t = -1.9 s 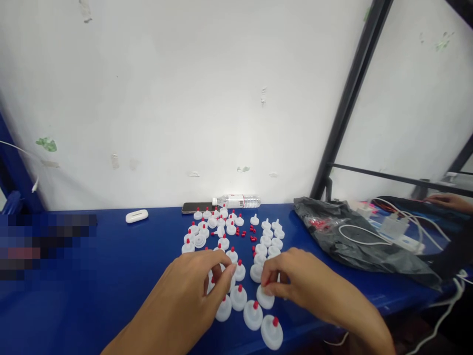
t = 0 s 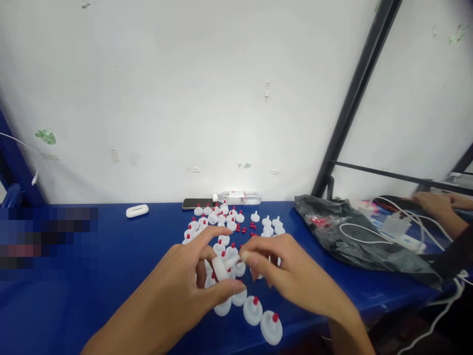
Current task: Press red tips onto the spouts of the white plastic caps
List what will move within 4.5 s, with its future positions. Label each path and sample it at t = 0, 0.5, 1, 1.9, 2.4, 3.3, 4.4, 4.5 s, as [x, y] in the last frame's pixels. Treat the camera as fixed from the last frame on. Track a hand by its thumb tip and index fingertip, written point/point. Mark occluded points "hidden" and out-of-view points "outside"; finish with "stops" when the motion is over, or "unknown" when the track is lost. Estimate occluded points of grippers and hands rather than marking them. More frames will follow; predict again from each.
white plastic spout cap: [222, 267] [259, 270] [256, 285] stops
white plastic spout cap: [271, 327] [271, 327] [271, 327] [242, 295] [226, 295] [225, 276] [221, 253] [226, 259]
left hand: [242, 280]/[230, 236] [233, 251]/[228, 244] [235, 260]/[232, 256] [266, 309]/[256, 326] [251, 298]/[236, 317] [252, 270]/[241, 274] [234, 240]/[232, 236] [239, 246]/[235, 237]
right hand: [241, 253]/[247, 272] [261, 262]/[286, 285] [260, 288]/[287, 303] [242, 266]/[264, 304] [236, 268]/[263, 298] [229, 258]/[259, 286] [254, 230]/[260, 251] [250, 245]/[261, 268]

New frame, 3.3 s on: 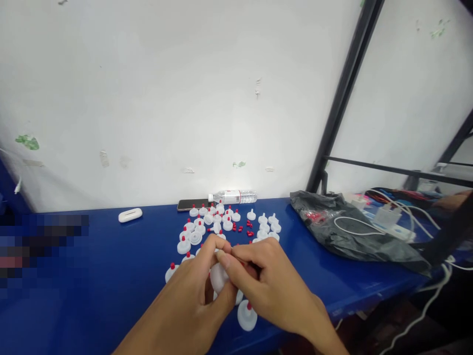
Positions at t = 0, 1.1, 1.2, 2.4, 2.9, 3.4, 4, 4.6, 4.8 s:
white plastic spout cap: [218, 277] [213, 254] [219, 260] [269, 290] stops
white plastic spout cap: [247, 316] [247, 316] [247, 316] [251, 302] [227, 272] [210, 265] [230, 267] [219, 263] [226, 261]
left hand: [245, 269]/[235, 275] [226, 241]/[225, 237] [231, 246]/[229, 237] [248, 288]/[249, 294] [251, 261]/[243, 271] [241, 262]/[226, 247] [251, 266]/[241, 268] [239, 256]/[235, 267] [242, 265]/[230, 241]
right hand: [222, 258]/[253, 285] [247, 229]/[254, 249] [243, 244]/[255, 266] [257, 268]/[276, 281] [231, 292]/[245, 293] [232, 266]/[243, 300] [237, 244]/[251, 276] [250, 227]/[250, 231] [249, 225]/[242, 233]

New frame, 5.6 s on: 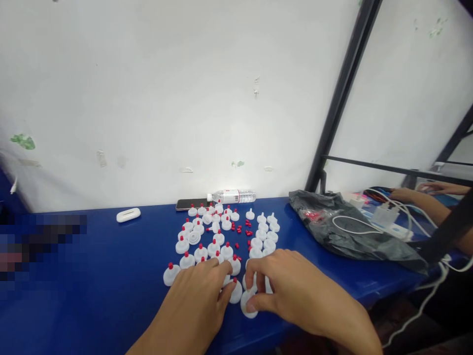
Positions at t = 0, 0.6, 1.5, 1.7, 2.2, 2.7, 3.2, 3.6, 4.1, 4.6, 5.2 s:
white plastic spout cap: [235, 292] [232, 269] [236, 264] [239, 269] [223, 318] [219, 293] [214, 303] [214, 298] [163, 277] [155, 297] hidden
white plastic spout cap: [234, 265] [234, 265] [234, 265] [234, 265] [234, 265] [234, 265] [234, 265] [234, 265] [234, 265] [231, 264] [219, 264]
left hand: [227, 279]/[230, 285] [233, 264]/[238, 271] [250, 276]/[244, 255] [256, 281]/[248, 275] [233, 275]/[240, 341] [230, 258]/[225, 292] unknown
right hand: [247, 308]/[252, 296] [239, 275]/[237, 268] [233, 245]/[259, 268] [237, 249]/[269, 281] [231, 263]/[249, 330] [224, 259]/[251, 297] [218, 255]/[232, 321] [242, 226]/[261, 259] [230, 259]/[227, 258] [234, 255]/[233, 256] [225, 251]/[238, 270]

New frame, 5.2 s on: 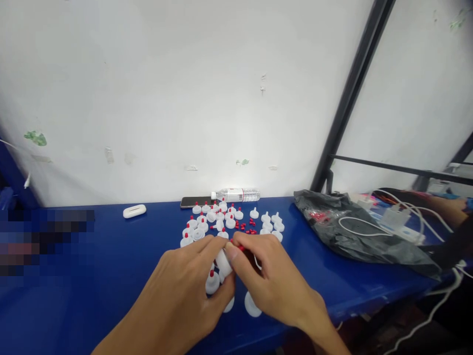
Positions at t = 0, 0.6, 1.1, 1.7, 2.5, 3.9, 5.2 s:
white plastic spout cap: [224, 262] [185, 289] [155, 236] [158, 262] [142, 272] stops
white plastic spout cap: [226, 274] [226, 274] [226, 274] [230, 270] [214, 256] [205, 271] hidden
white plastic spout cap: [228, 303] [228, 303] [228, 303] [228, 303] [228, 303] [228, 303] [221, 267]
left hand: [227, 264]/[229, 267] [217, 311]/[191, 328] [167, 235]/[168, 233] [156, 250]/[159, 261] [225, 260]/[218, 260] [231, 268]/[217, 303] [183, 235]/[186, 238]
right hand: [229, 249]/[243, 269] [261, 241]/[263, 284] [240, 235]/[235, 236] [228, 265]/[230, 265] [220, 244]/[232, 262] [245, 239]/[245, 282] [221, 261]/[226, 267]

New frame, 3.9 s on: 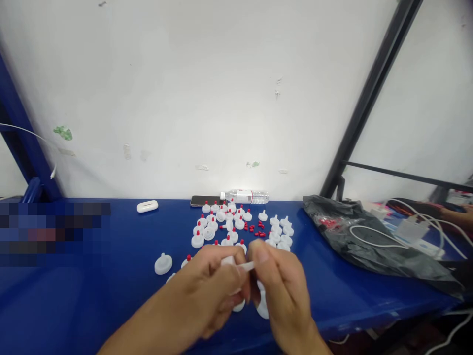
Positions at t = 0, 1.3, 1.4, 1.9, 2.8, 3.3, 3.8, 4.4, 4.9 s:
white plastic spout cap: [232, 266] hidden hidden hidden hidden [182, 249] stops
white plastic spout cap: [239, 305] [239, 265] [237, 256] [238, 251] [209, 242] [184, 235] [175, 238] [163, 243] [163, 243]
white plastic spout cap: [224, 281] [224, 281] [224, 281] [224, 281] [224, 281] [224, 281] [225, 275] [248, 267] [215, 283]
left hand: [256, 266]/[242, 299] [199, 232]/[200, 234] [224, 240]/[223, 236] [245, 259]/[251, 254] [224, 234]/[225, 258] [190, 230]/[194, 231] unknown
right hand: [266, 238]/[265, 281] [238, 259]/[242, 265] [240, 247]/[242, 254] [243, 244]/[259, 271] [256, 232]/[263, 246] [222, 268]/[217, 265] [224, 273]/[226, 274] [247, 234]/[265, 263] [301, 210]/[317, 241]

